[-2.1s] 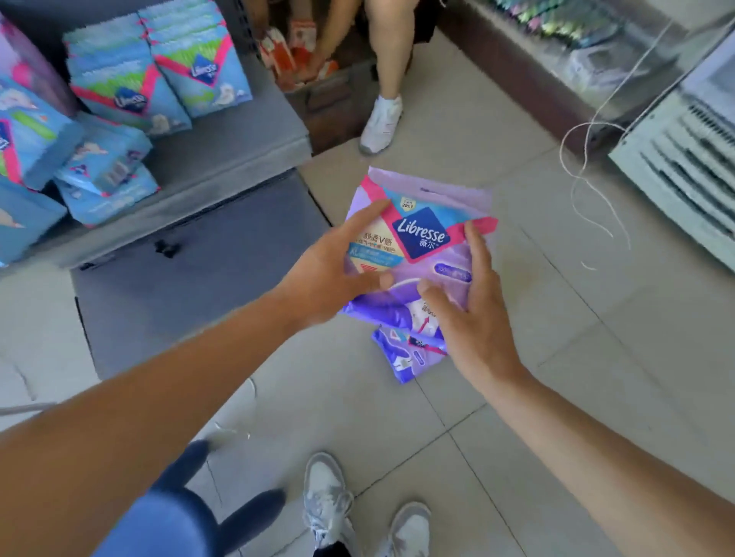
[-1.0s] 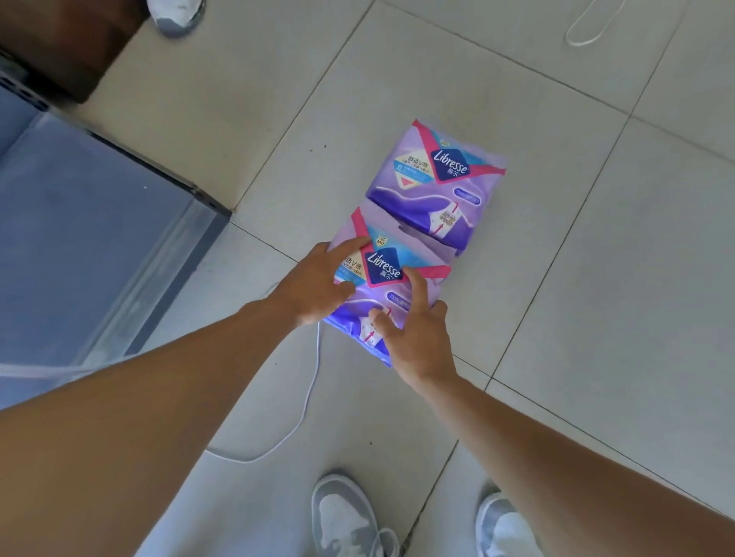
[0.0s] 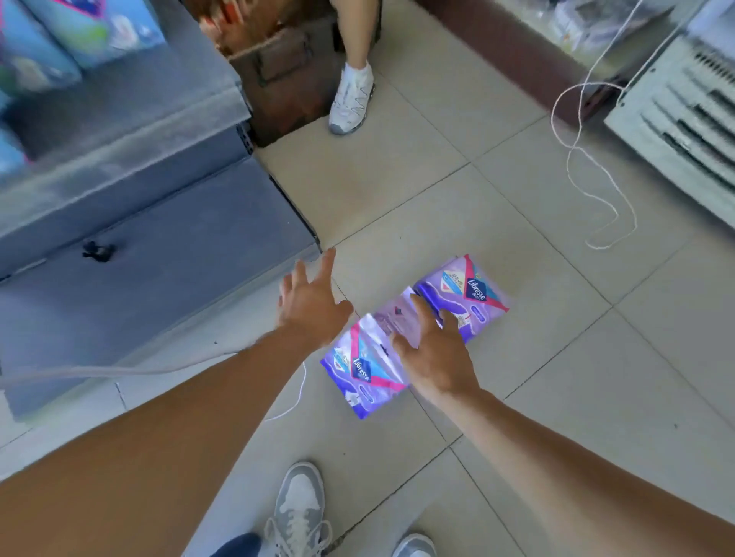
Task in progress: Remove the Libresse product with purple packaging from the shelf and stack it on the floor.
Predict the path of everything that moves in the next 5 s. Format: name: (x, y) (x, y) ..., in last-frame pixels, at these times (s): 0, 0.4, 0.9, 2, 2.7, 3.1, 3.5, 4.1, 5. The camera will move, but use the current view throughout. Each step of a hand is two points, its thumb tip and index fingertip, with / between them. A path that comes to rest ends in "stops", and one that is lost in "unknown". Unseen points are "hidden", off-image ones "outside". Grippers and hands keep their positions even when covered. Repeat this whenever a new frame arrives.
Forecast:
left hand: (343, 297)/(329, 243) (67, 285)/(12, 187) unknown
right hand: (395, 329)/(412, 291) (136, 262)/(136, 193) unknown

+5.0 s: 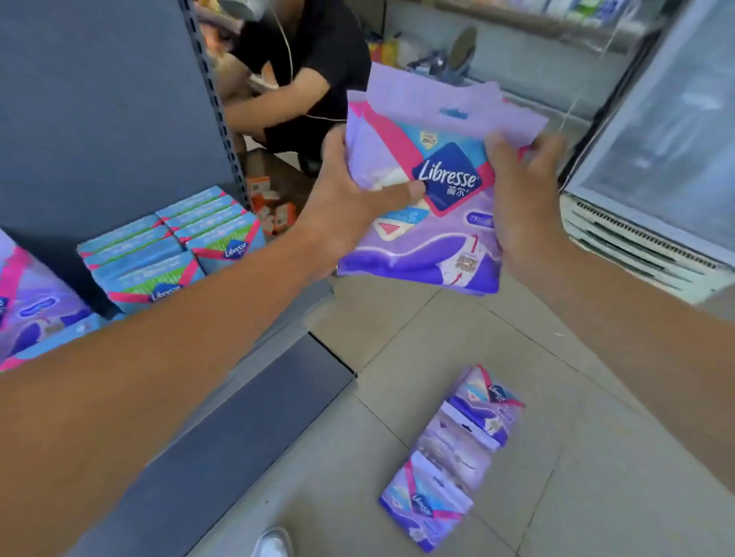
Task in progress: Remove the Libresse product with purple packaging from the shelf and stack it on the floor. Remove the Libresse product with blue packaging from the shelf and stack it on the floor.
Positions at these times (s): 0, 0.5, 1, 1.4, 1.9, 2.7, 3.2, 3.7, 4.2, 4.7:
purple Libresse pack: (427, 189) (566, 302) (527, 400) (535, 453) (525, 554) outside outside outside stops
left hand: (416, 198)/(373, 150) (533, 303)/(502, 224) (520, 399)/(521, 341) (524, 449)/(525, 385) outside/(518, 498) outside/(508, 547) outside/(499, 548) outside/(510, 524) (394, 507)/(417, 442) (99, 449)/(90, 375)
right hand: (491, 140)/(510, 141) (576, 296)/(644, 260) (546, 382)/(594, 363) (537, 446)/(587, 420) (527, 546)/(567, 524) outside/(521, 555) outside/(512, 556) outside/(537, 546) (418, 520)/(443, 455) (162, 458)/(179, 401)

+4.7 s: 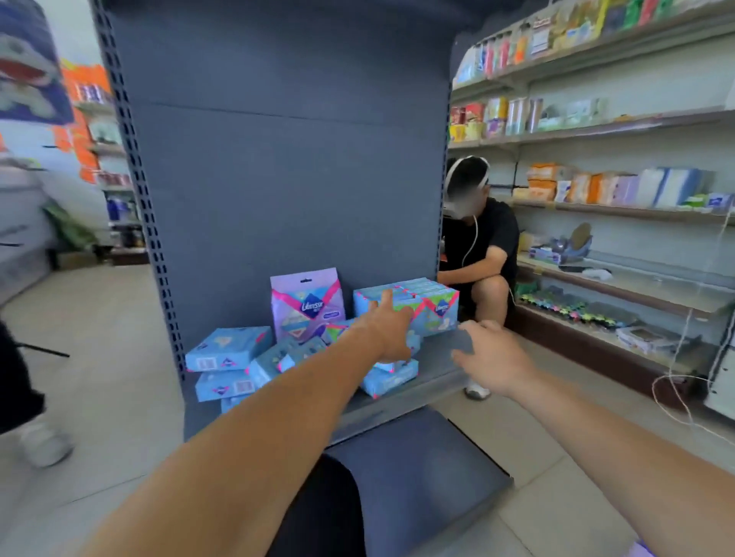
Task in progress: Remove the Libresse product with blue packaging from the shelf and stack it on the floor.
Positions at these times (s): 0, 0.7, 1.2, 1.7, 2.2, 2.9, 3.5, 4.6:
purple Libresse pack: (308, 306) (308, 300) (306, 295) (322, 238) (465, 270) outside outside outside
left hand: (405, 351)/(405, 312) (291, 321)/(288, 290) (290, 316)/(291, 279) (333, 277)/(303, 215) (464, 319)/(442, 234) outside outside outside
right hand: (452, 352)/(456, 331) (324, 301)/(339, 293) (318, 305)/(337, 288) (327, 262)/(355, 221) (462, 301)/(522, 229) outside outside outside

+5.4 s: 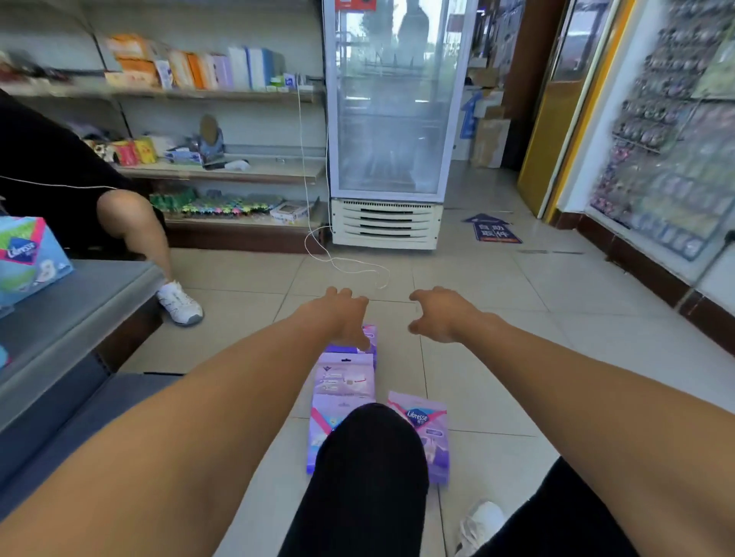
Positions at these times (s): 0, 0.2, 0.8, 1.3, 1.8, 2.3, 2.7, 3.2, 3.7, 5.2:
blue Libresse pack: outside outside outside outside outside outside outside outside (98, 267) (275, 411)
blue Libresse pack: outside outside outside outside outside outside outside outside (93, 333) (275, 433)
left hand: (367, 345)/(359, 302) (331, 328)/(320, 285) (66, 323)/(47, 261) outside outside outside outside outside (20, 233)/(75, 268) (272, 419)/(251, 402)
right hand: (410, 324)/(413, 292) (369, 303)/(369, 271) (146, 282)/(152, 256) outside outside outside outside (11, 205)/(5, 221) (130, 214)/(150, 245) (278, 404)/(284, 389)

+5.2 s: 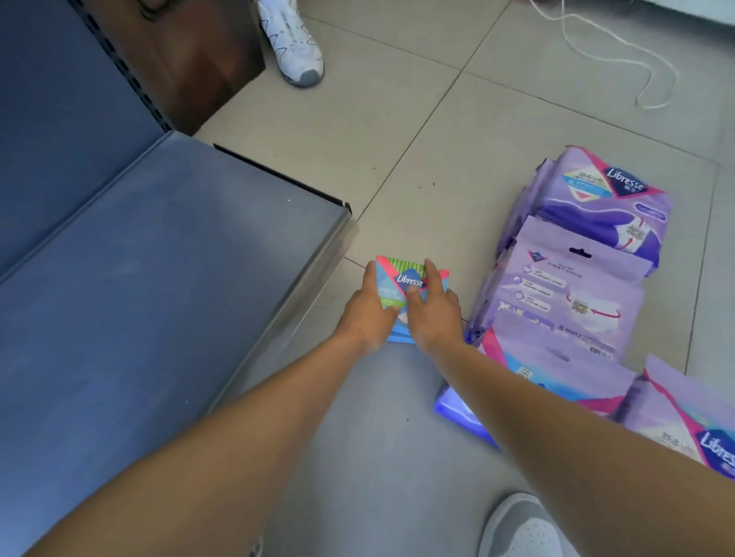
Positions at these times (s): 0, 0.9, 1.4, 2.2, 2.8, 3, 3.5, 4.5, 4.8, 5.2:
blue Libresse pack: (407, 293) (417, 340) stops
left hand: (399, 307)/(371, 261) (514, 223)/(480, 144) unknown

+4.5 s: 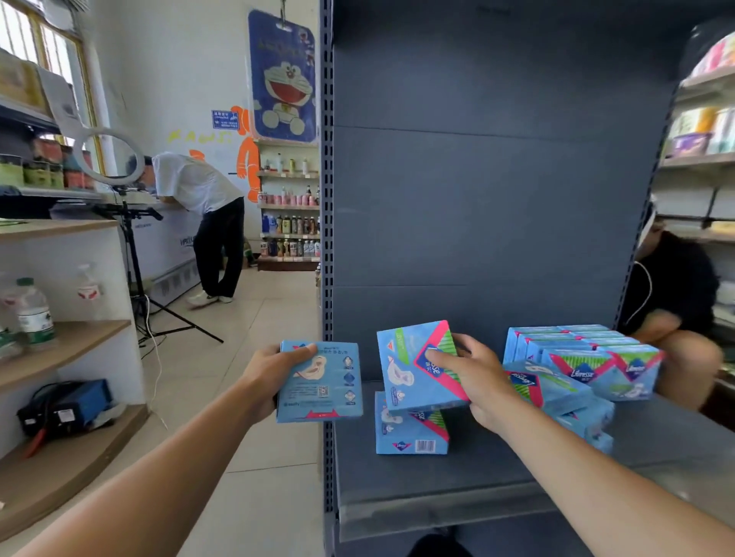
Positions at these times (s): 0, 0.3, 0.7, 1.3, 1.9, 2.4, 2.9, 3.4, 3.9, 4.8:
blue Libresse pack: (320, 380) (420, 377) (661, 434) outside outside outside outside outside outside hidden
blue Libresse pack: (421, 365) (516, 371) outside outside outside outside outside outside outside hidden
left hand: (318, 350)/(313, 360) (419, 345)/(412, 353) (633, 439)/(656, 403) outside outside outside outside outside outside (435, 418)/(410, 387)
right hand: (424, 353)/(433, 343) (526, 342)/(513, 337) outside/(685, 390) outside outside outside outside outside outside (527, 460)/(519, 414)

